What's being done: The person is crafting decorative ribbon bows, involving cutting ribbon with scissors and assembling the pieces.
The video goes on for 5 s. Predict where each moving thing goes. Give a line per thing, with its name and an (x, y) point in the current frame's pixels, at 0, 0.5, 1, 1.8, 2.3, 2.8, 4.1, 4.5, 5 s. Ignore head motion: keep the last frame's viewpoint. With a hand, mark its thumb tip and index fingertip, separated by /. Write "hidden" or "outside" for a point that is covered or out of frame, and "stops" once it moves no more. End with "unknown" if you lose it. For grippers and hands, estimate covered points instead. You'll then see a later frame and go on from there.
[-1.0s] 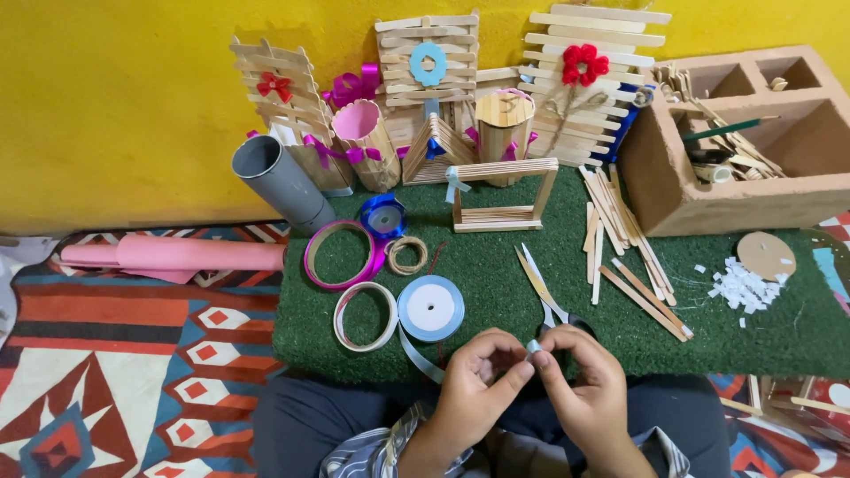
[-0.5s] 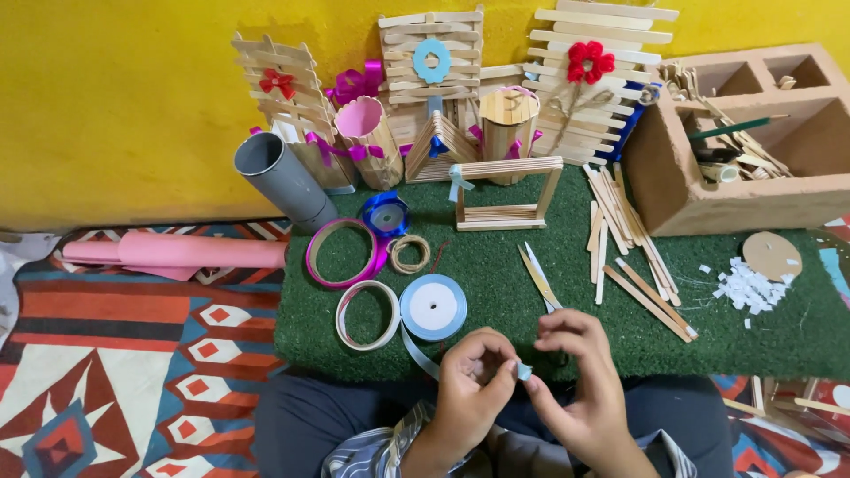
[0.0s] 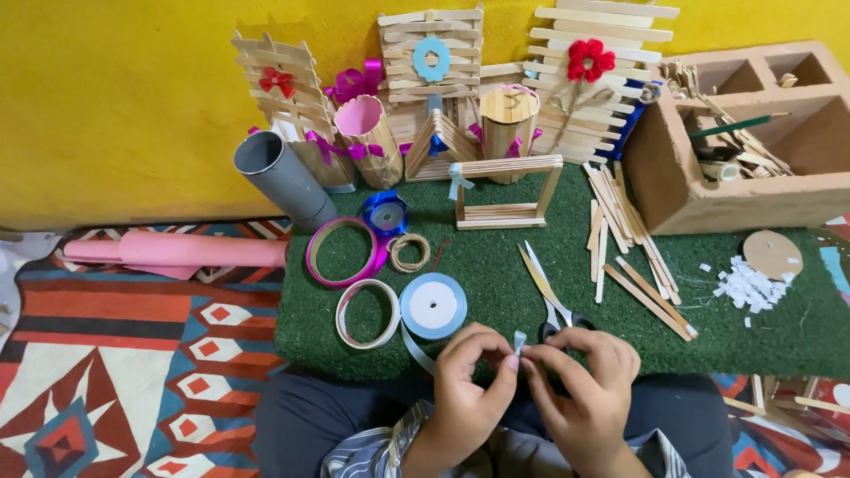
small light blue ribbon bow: (518, 344) (517, 342) (519, 340) (485, 279) (492, 296) (491, 306) (500, 315) (464, 303) (498, 323)
left hand: (513, 365)/(512, 358) (513, 364)/(518, 351) (517, 364)/(518, 351) (485, 300)/(482, 288) (493, 312)/(491, 307) (498, 319)/(494, 317) (491, 340)/(498, 327) (477, 318)/(475, 304) (493, 338)/(494, 327)
right hand: (524, 368)/(528, 351) (526, 358)/(527, 351) (528, 361)/(529, 350) (499, 308)/(488, 291) (498, 312)/(501, 305) (504, 322)/(503, 312) (493, 344)/(509, 327) (497, 340)/(477, 303) (506, 333)/(504, 326)

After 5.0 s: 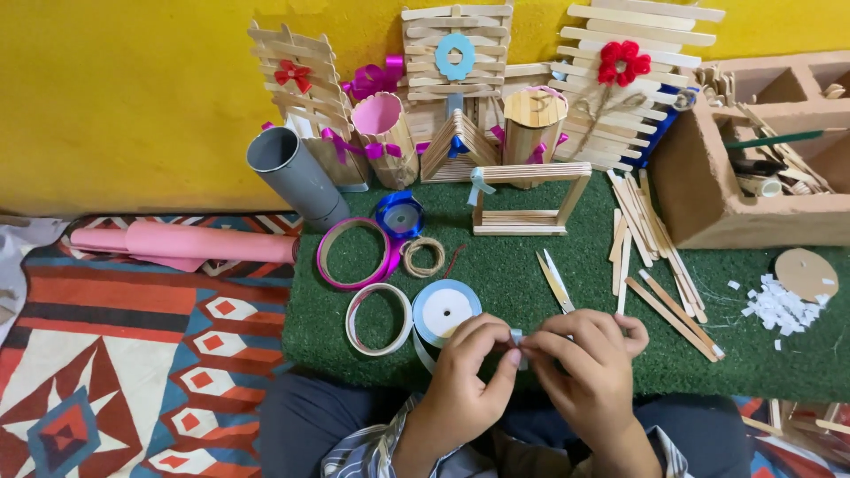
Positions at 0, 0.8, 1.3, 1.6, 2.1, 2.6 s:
small light blue ribbon bow: (518, 341) (520, 337) (515, 336) (519, 341) (514, 342) (523, 360)
right hand: (526, 352)/(525, 345) (525, 347)/(529, 345) (524, 349)/(525, 346) (528, 356)/(526, 354) (520, 370)/(524, 356) (533, 377)/(533, 369)

